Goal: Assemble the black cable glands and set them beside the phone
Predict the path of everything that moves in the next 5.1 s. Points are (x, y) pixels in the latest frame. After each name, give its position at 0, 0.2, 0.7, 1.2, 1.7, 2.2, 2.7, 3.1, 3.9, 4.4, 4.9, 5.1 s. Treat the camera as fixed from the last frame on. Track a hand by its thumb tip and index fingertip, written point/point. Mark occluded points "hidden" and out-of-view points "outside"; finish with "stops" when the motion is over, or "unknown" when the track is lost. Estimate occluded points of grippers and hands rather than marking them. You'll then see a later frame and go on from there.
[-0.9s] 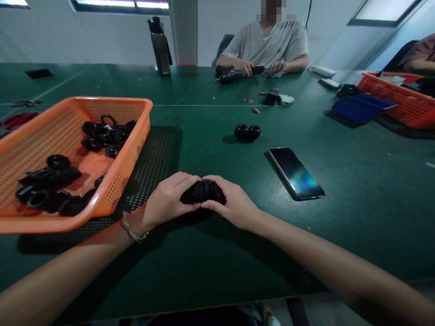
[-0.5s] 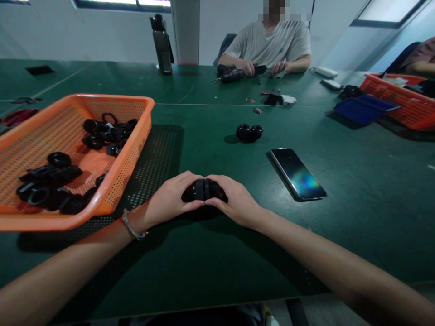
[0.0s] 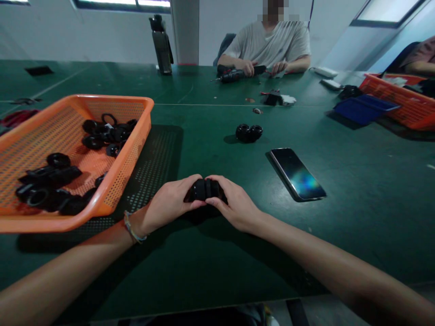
left hand: (208, 202)/(202, 185) (208, 204)/(203, 184) (208, 202)/(204, 184) (204, 199)/(202, 182) (209, 201)/(202, 182) (209, 199)/(204, 183) (208, 197)/(205, 182) (205, 195)/(204, 179) (208, 199)/(204, 181) (210, 198)/(204, 184) (209, 198)/(204, 182) (205, 194)/(201, 179)
right hand: (206, 198)/(203, 183) (207, 199)/(203, 184) (207, 195)/(203, 190) (202, 204)/(200, 181) (207, 196)/(203, 182) (208, 193)/(204, 184) (209, 190)/(205, 191) (204, 196)/(202, 178) (207, 193)/(204, 182) (208, 189)/(206, 192) (207, 189)/(204, 190) (204, 196)/(202, 179)

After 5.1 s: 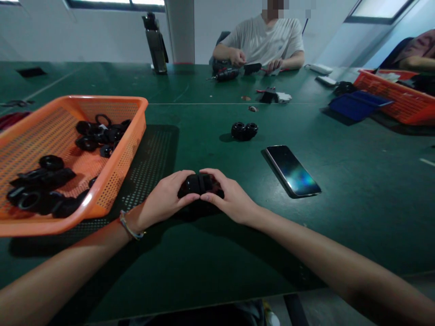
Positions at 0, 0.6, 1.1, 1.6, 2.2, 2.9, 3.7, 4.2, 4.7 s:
right hand: (200, 195)/(198, 178) (203, 194)/(197, 180) (204, 194)/(200, 181) (203, 194)/(200, 187) (202, 189)/(200, 188) (202, 191)/(200, 179) (203, 188)/(202, 187) (198, 197)/(197, 179) (201, 192)/(199, 178)

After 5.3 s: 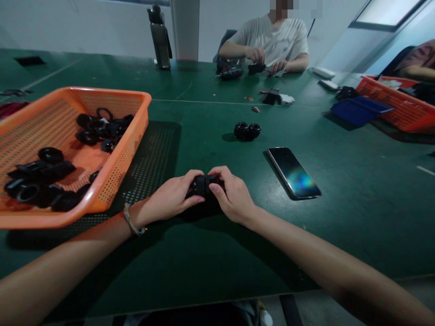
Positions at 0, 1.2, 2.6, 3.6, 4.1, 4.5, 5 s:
black cable gland assembly: (205, 186) (205, 181) (204, 181) (204, 180) (199, 176) stops
left hand: (202, 195)/(203, 178) (203, 191)/(203, 176) (204, 191)/(203, 177) (205, 190)/(204, 174) (193, 161)/(199, 178) (188, 160)/(193, 176) (193, 164)/(194, 171)
right hand: (207, 183)/(206, 177) (205, 181)/(203, 179) (205, 185)/(201, 174) (206, 176)/(204, 178) (207, 163)/(207, 170) (206, 162)/(199, 166) (205, 163)/(200, 171)

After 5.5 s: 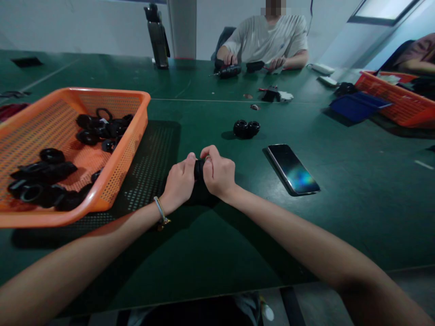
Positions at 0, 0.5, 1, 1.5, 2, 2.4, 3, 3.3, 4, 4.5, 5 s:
black cable gland assembly: (199, 169) (200, 170) (204, 168) (203, 163) (204, 157) (211, 153) (261, 131) (262, 130) (249, 131) (256, 131) (256, 131)
left hand: (191, 153)/(199, 172) (187, 158)/(196, 168) (196, 159)/(197, 166) (192, 151)/(198, 161) (191, 148)/(199, 148) (193, 153)/(199, 137) (199, 158)/(200, 148) (201, 160)/(202, 150) (207, 172)/(211, 159) (174, 145)/(168, 154) (91, 147)/(83, 117)
right hand: (206, 159)/(200, 162) (208, 158)/(205, 167) (208, 159)/(206, 168) (204, 149)/(204, 163) (194, 167)/(199, 152) (202, 160)/(205, 145) (257, 134)/(266, 124) (259, 134)/(267, 122) (244, 139)/(247, 120) (177, 145)/(164, 127) (100, 150)/(93, 151)

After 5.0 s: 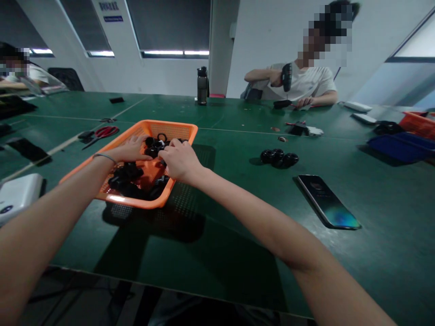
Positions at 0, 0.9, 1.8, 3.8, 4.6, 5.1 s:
black cable gland body: hidden (153, 149) (145, 140) hidden (225, 195) (243, 188)
black cable gland cap piece: hidden hidden hidden (182, 142) (236, 198) (236, 198)
left hand: (152, 158)/(151, 137) (153, 157)/(158, 148) (150, 146)/(144, 138) unknown
right hand: (167, 162)/(160, 161) (151, 199)/(143, 191) (141, 188)/(123, 189) (188, 145)/(176, 142) (252, 181)/(244, 180) (260, 179)/(253, 173)

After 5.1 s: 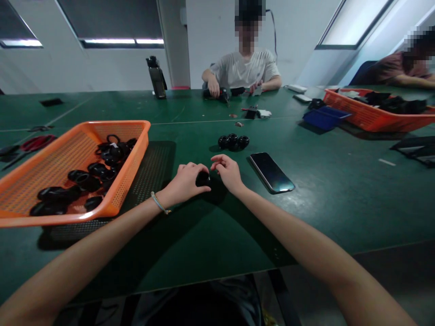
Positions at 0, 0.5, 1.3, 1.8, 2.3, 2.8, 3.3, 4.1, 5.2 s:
black cable gland body: (202, 178) (185, 184) (175, 179) (177, 180) (181, 181) (182, 184) stops
black cable gland cap piece: (195, 189) (195, 189) (207, 180) (208, 179) (199, 177) (200, 181) stops
left hand: (209, 189)/(209, 176) (193, 192)/(189, 166) (181, 185)/(182, 169) (185, 186)/(182, 173) (188, 189)/(187, 175) (190, 191)/(190, 177) stops
right hand: (216, 166)/(210, 162) (217, 164)/(213, 160) (199, 188)/(199, 174) (201, 183)/(201, 177) (204, 180)/(204, 174) (198, 185)/(197, 179) stops

